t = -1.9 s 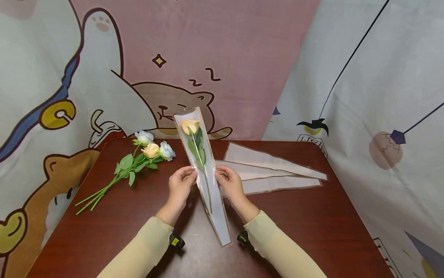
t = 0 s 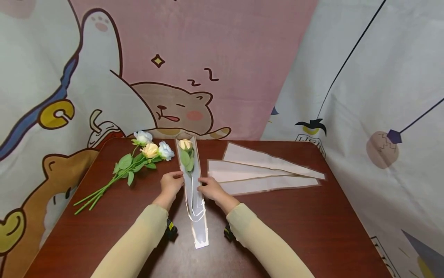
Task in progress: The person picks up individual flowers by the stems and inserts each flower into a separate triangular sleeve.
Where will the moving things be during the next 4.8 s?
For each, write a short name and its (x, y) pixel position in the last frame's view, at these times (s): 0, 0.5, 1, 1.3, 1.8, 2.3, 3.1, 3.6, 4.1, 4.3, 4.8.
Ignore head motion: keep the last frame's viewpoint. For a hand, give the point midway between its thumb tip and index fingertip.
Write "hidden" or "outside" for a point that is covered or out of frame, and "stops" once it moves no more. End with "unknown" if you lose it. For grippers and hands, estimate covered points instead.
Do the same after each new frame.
triangular plastic flower sleeve: (254, 171) (254, 171) (254, 171) (254, 171) (251, 171) (252, 172) (253, 173) (254, 175) (257, 178) (259, 182) (262, 194)
left hand: (184, 177) (183, 174) (205, 184) (211, 182) (214, 178) (217, 180) (215, 175) (219, 174) (220, 178) (221, 184) (222, 187)
right hand: (200, 185) (211, 181) (232, 184) (237, 182) (234, 181) (233, 182) (232, 182) (223, 170) (223, 175) (224, 180) (223, 184)

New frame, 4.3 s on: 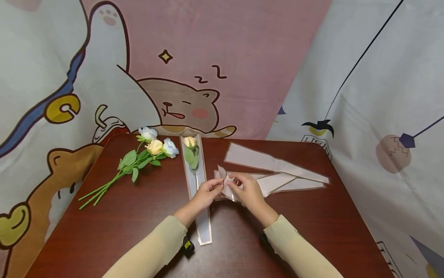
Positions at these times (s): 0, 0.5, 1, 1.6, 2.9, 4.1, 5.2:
triangular plastic flower sleeve: (266, 183) (269, 195) (268, 195) (269, 196) (269, 192) (270, 193) (275, 196)
left hand: (227, 184) (227, 186) (225, 186) (221, 184) (222, 184) (215, 185) (197, 176)

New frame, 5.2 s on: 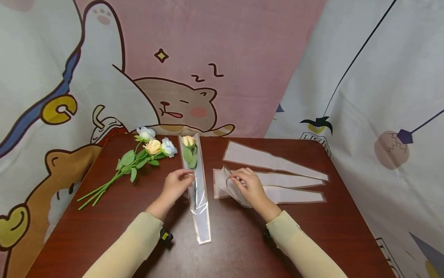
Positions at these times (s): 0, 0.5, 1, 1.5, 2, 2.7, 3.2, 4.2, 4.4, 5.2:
peach rose with leafy stem: (137, 160) (137, 160) (137, 160) (136, 159) (129, 149) (117, 140) (134, 153) (150, 165) (150, 166) (153, 163)
left hand: (195, 175) (124, 166) (115, 181) (115, 181) (113, 167) (137, 156) (162, 164) (177, 170) (176, 170) (182, 167)
right hand: (233, 179) (240, 179) (243, 179) (243, 179) (242, 179) (241, 178) (239, 178) (235, 178) (234, 178) (229, 181)

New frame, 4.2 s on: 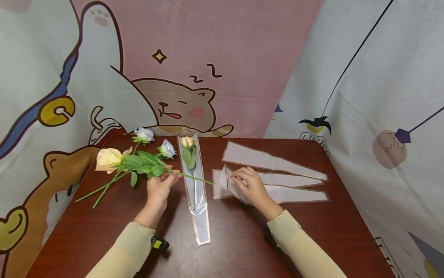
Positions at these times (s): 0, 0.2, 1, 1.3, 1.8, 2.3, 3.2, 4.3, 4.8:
triangular plastic flower sleeve: (274, 193) (273, 193) (270, 193) (269, 193) (267, 193) (264, 194) (263, 193) (261, 190) (260, 188)
peach rose with leafy stem: (148, 166) (149, 167) (152, 164) (158, 164) (171, 163) (182, 163) (188, 173) (196, 178) (198, 178)
left hand: (175, 170) (175, 170) (181, 168) (184, 170) (191, 170) (199, 174) (201, 178) (206, 182) (201, 180)
right hand: (234, 178) (233, 179) (228, 181) (227, 180) (224, 179) (219, 179) stops

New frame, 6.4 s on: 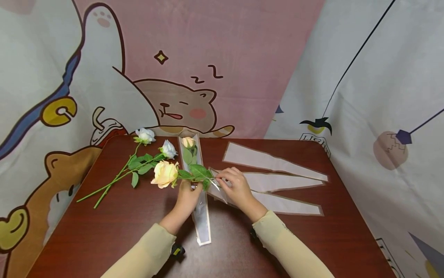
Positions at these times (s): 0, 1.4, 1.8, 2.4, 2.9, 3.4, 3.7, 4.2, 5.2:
peach rose with leafy stem: (201, 178) (207, 179) (210, 182) (207, 178) (208, 177) (210, 179) (208, 178) (206, 177) (215, 184)
left hand: (202, 180) (200, 181) (202, 182) (198, 179) (195, 175) (197, 177) (193, 177) (191, 176) (200, 181)

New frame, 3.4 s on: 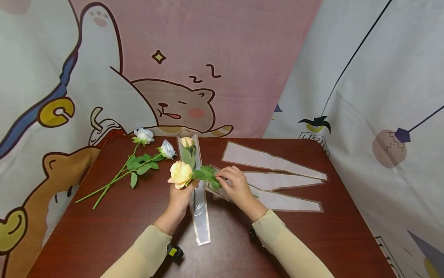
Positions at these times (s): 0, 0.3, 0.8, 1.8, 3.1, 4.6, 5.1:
peach rose with leafy stem: (209, 178) (207, 178) (205, 177) (214, 184) (218, 183) (223, 184) (224, 183)

